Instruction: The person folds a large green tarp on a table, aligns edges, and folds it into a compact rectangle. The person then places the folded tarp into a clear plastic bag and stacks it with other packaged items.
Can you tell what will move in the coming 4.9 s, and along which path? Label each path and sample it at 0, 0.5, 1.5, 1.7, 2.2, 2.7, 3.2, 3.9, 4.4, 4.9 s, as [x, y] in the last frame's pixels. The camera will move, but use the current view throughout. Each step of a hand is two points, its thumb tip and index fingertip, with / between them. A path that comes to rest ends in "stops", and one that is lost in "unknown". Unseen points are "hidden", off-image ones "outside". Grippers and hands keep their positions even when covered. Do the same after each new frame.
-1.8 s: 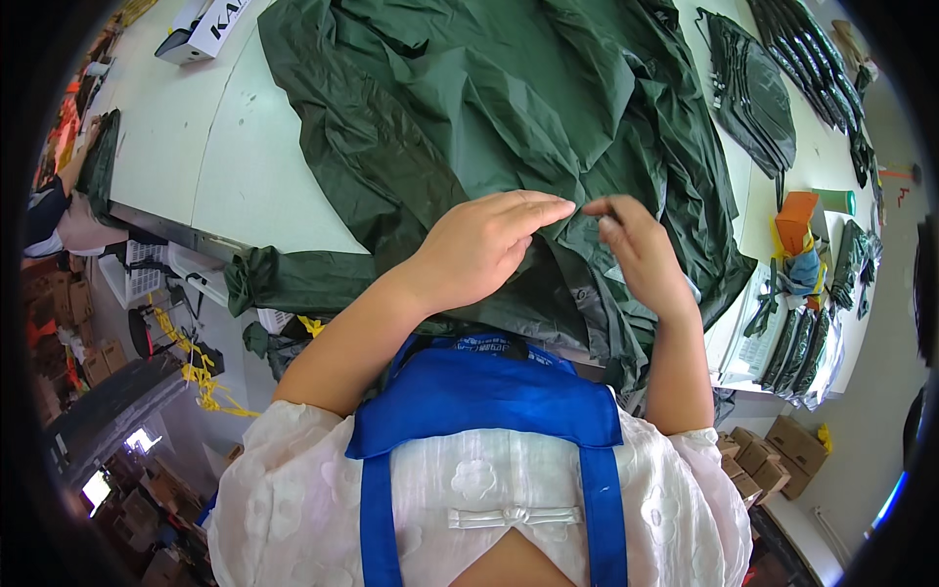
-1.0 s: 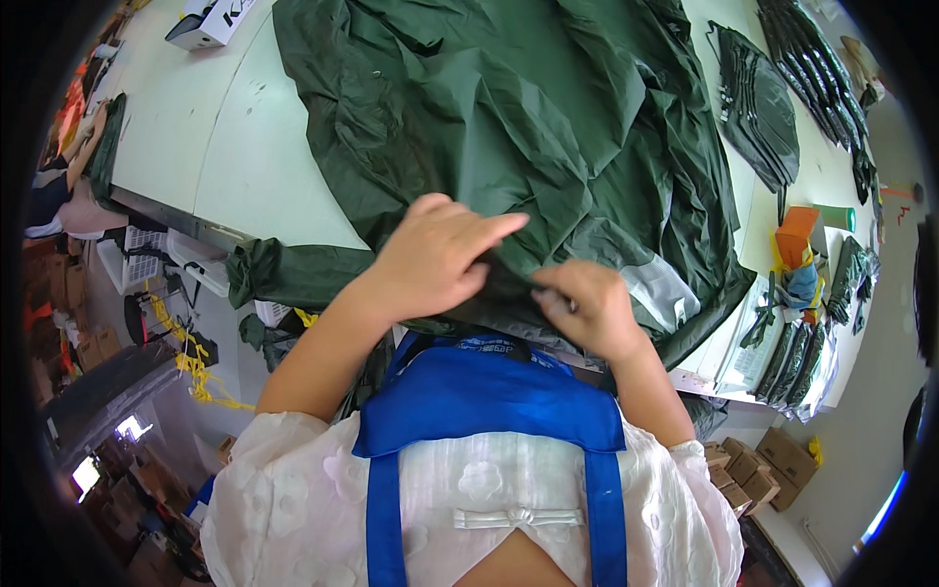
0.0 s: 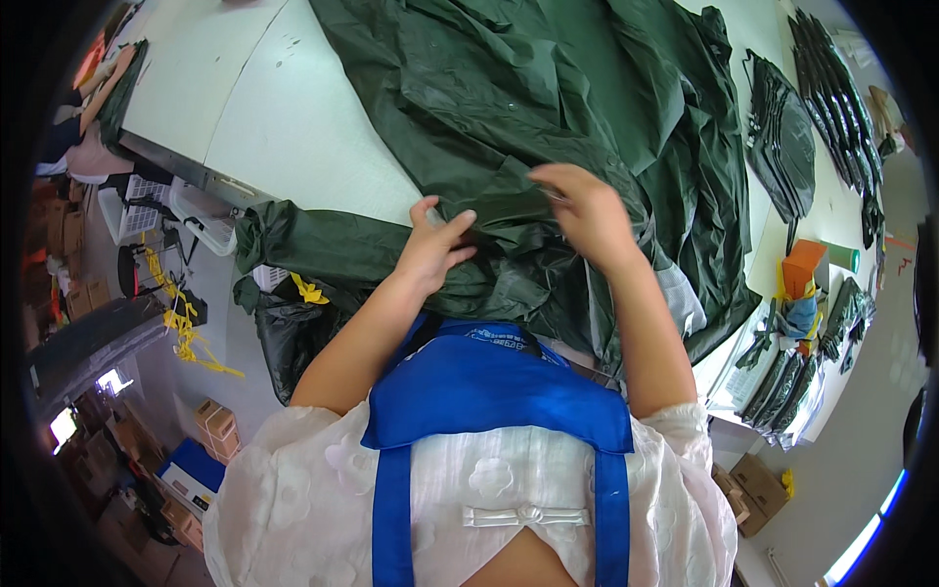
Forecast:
large dark green raincoat (tarp): [543, 154] [531, 139] [545, 135] [535, 139] [523, 138] [527, 133] [516, 132] [504, 129] [477, 121] [482, 112]
small thread snips: [555, 194] [577, 176] [670, 209] [649, 216] [580, 212] [534, 227] [516, 234] [563, 171] [422, 229] hidden
left hand: [471, 217]/[447, 201] [492, 245]/[460, 166] [481, 239]/[449, 204] [476, 252]/[453, 225] [480, 246]/[461, 216] [478, 247]/[479, 241] [485, 266]/[493, 252] [399, 264]/[396, 258] [382, 235]/[376, 235] [446, 259]/[443, 211]
right hand: [558, 199]/[538, 172] [572, 182]/[564, 163] [632, 209]/[644, 203] [642, 213]/[643, 188] [533, 223]/[535, 229] [535, 246]/[543, 209] [527, 250]/[530, 219] [553, 188]/[561, 154] [444, 241]/[432, 211] [538, 145]/[543, 116]

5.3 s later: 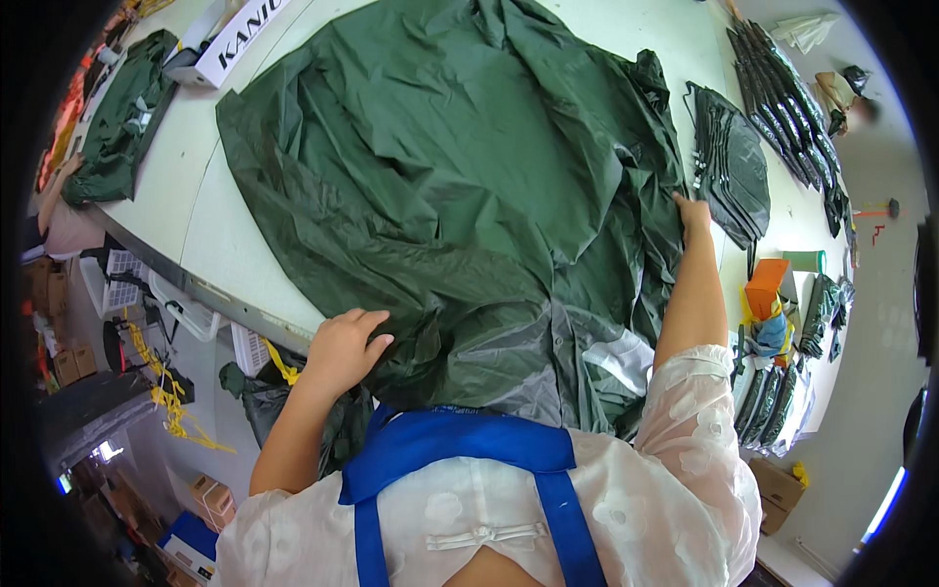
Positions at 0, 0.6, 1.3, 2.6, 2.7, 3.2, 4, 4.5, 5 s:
large dark green raincoat (tarp): [462, 213] [460, 211] [436, 255] [523, 282] [523, 281] [520, 281] [531, 279] [466, 270] [426, 272]
small thread snips: hidden hidden hidden [665, 363] [664, 361] [662, 352] [669, 350] [708, 374] [460, 229]
left hand: [390, 342]/[385, 320] [477, 198]/[483, 190] [331, 305]/[322, 274] [636, 339]/[640, 319] [635, 339]/[638, 318] [625, 339]/[632, 315] [639, 344]/[637, 336] [428, 261]/[394, 223] [435, 289]/[416, 274]
right hand: [678, 193]/[692, 196] [563, 317]/[557, 294] [603, 404]/[589, 398] [660, 360]/[683, 345] [656, 360]/[678, 346] [655, 358]/[673, 344] [656, 362]/[684, 348] [702, 376]/[702, 364] [480, 234]/[446, 226]

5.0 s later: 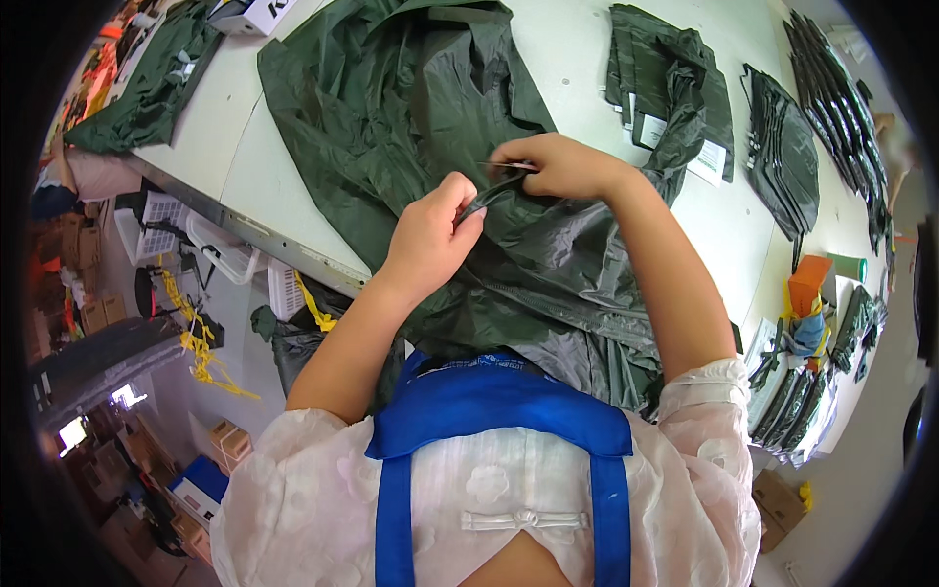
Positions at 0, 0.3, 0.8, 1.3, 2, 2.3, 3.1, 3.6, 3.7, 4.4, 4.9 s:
large dark green raincoat (tarp): [477, 205] [467, 185] [483, 180] [470, 190] [493, 170] [470, 167] [427, 192] [446, 201] [446, 204] [452, 204] [469, 203]
small thread snips: [515, 166] [663, 170] [699, 238] [689, 251] [699, 115] [579, 294] [663, 234] [702, 265] [709, 277] [695, 285] [611, 295]
left hand: [485, 223]/[466, 205] [494, 249]/[484, 241] [523, 289]/[529, 277] [515, 305]/[520, 308] [509, 208]/[507, 177] [513, 138]/[513, 118] [530, 284]/[550, 239] [499, 252]/[529, 217] [469, 227]/[489, 187] [510, 345]/[517, 253] [500, 272]/[492, 201]
right hand: [536, 173]/[501, 162] [627, 180]/[634, 167] [642, 234]/[668, 234] [629, 254]/[647, 246] [677, 118]/[667, 94] [589, 295]/[561, 267] [612, 245]/[618, 221] [683, 282]/[662, 244] [667, 304]/[648, 255] [644, 295]/[646, 253] [781, 173]/[777, 165]

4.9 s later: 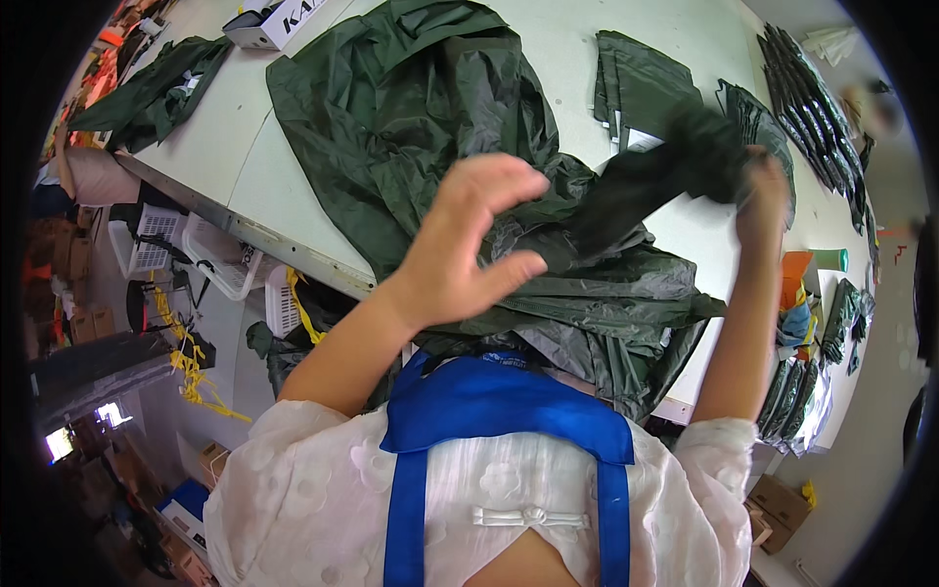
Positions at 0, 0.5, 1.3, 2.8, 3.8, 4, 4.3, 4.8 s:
large dark green raincoat (tarp): [484, 205] [486, 205] [451, 170] [434, 200] [426, 207] [425, 209] [426, 199] [469, 180]
small thread snips: [615, 283] [570, 298] [468, 126] [428, 272] [438, 312] [477, 236] [465, 235] [493, 226]
left hand: [528, 245]/[527, 180] [422, 191]/[396, 180] [447, 190]/[441, 176] [378, 272]/[362, 236] [379, 235]/[374, 234] [395, 240]/[389, 239] [411, 244]/[403, 244] [455, 270]/[441, 230]
right hand: [757, 173]/[754, 167] [581, 298]/[585, 283] [478, 140]/[462, 136] [427, 294]/[420, 282] [455, 307]/[437, 296] [457, 258]/[458, 246] [449, 253]/[470, 244] [469, 237]/[469, 219]

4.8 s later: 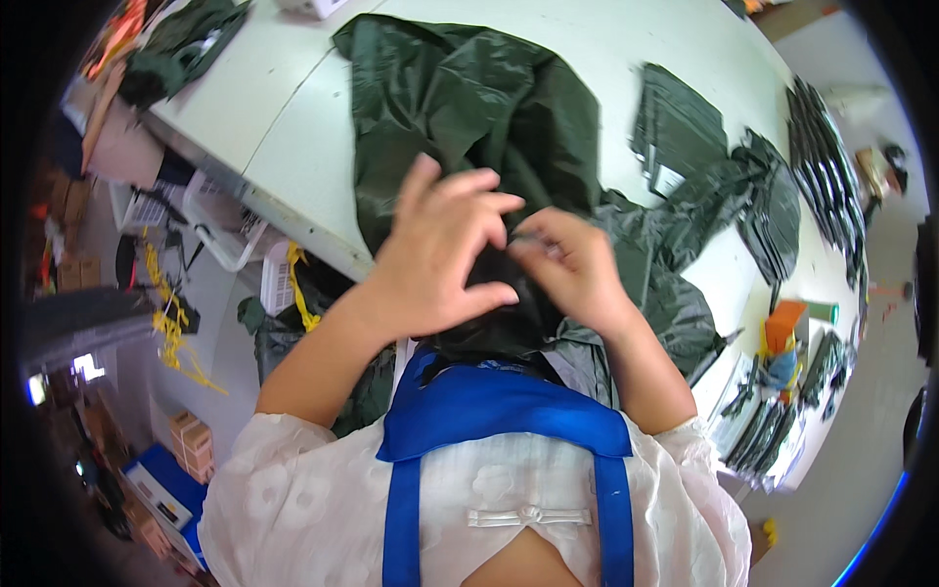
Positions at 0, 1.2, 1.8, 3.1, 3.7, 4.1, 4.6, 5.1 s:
large dark green raincoat (tarp): [528, 198] [540, 205] [532, 211] [557, 245] [525, 229] [528, 231] [514, 233] [564, 269]
small thread snips: [546, 248] hidden [515, 147] [681, 365] [658, 321] [657, 320] [681, 313] [633, 285]
left hand: [504, 287]/[498, 245] [381, 72]/[406, 32] [456, 115]/[446, 91] [336, 84]/[313, 69] [584, 271]/[589, 260] [578, 279]/[574, 271] [600, 282]/[590, 269] [542, 245]/[541, 235]
right hand: [521, 255]/[523, 237] [663, 310]/[669, 294] [492, 151]/[500, 170] [679, 366]/[685, 372] [647, 330]/[654, 329] [646, 328]/[653, 332] [674, 324]/[682, 326] [636, 293]/[640, 283]

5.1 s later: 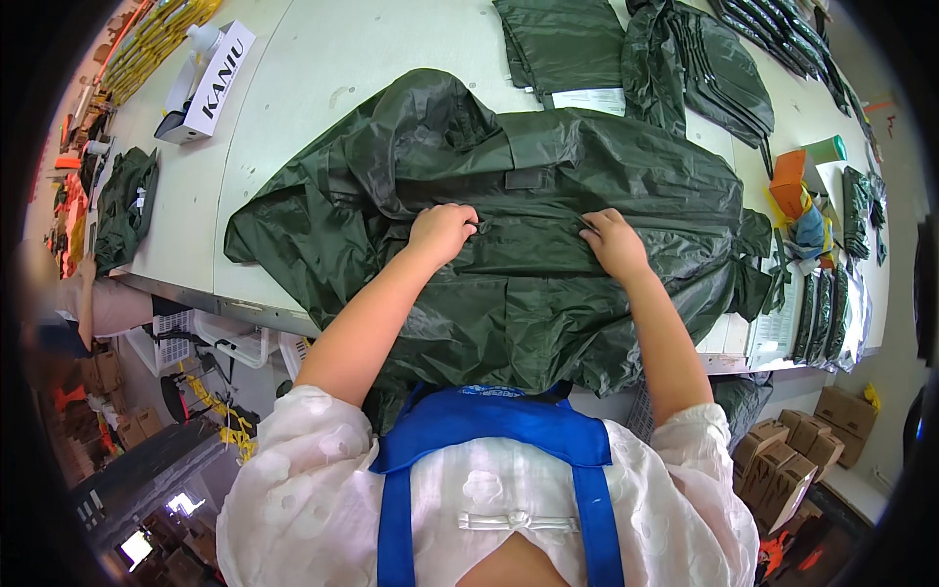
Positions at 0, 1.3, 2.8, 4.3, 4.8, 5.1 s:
large dark green raincoat (tarp): [506, 242] [473, 235] [439, 230] [394, 226] [381, 237] [404, 234]
small thread snips: [590, 225] hidden [478, 278] [402, 174] [451, 153] [457, 146]
left hand: [472, 230]/[469, 221] [426, 290]/[419, 276] [441, 276]/[440, 255] [278, 277]/[236, 247] [244, 330]/[233, 306] [270, 281]/[253, 255]
right hand: [597, 232]/[598, 219] [517, 250]/[509, 229] [461, 284]/[458, 264] [399, 199]/[403, 174] [435, 168]/[448, 145] [447, 164]/[446, 150]

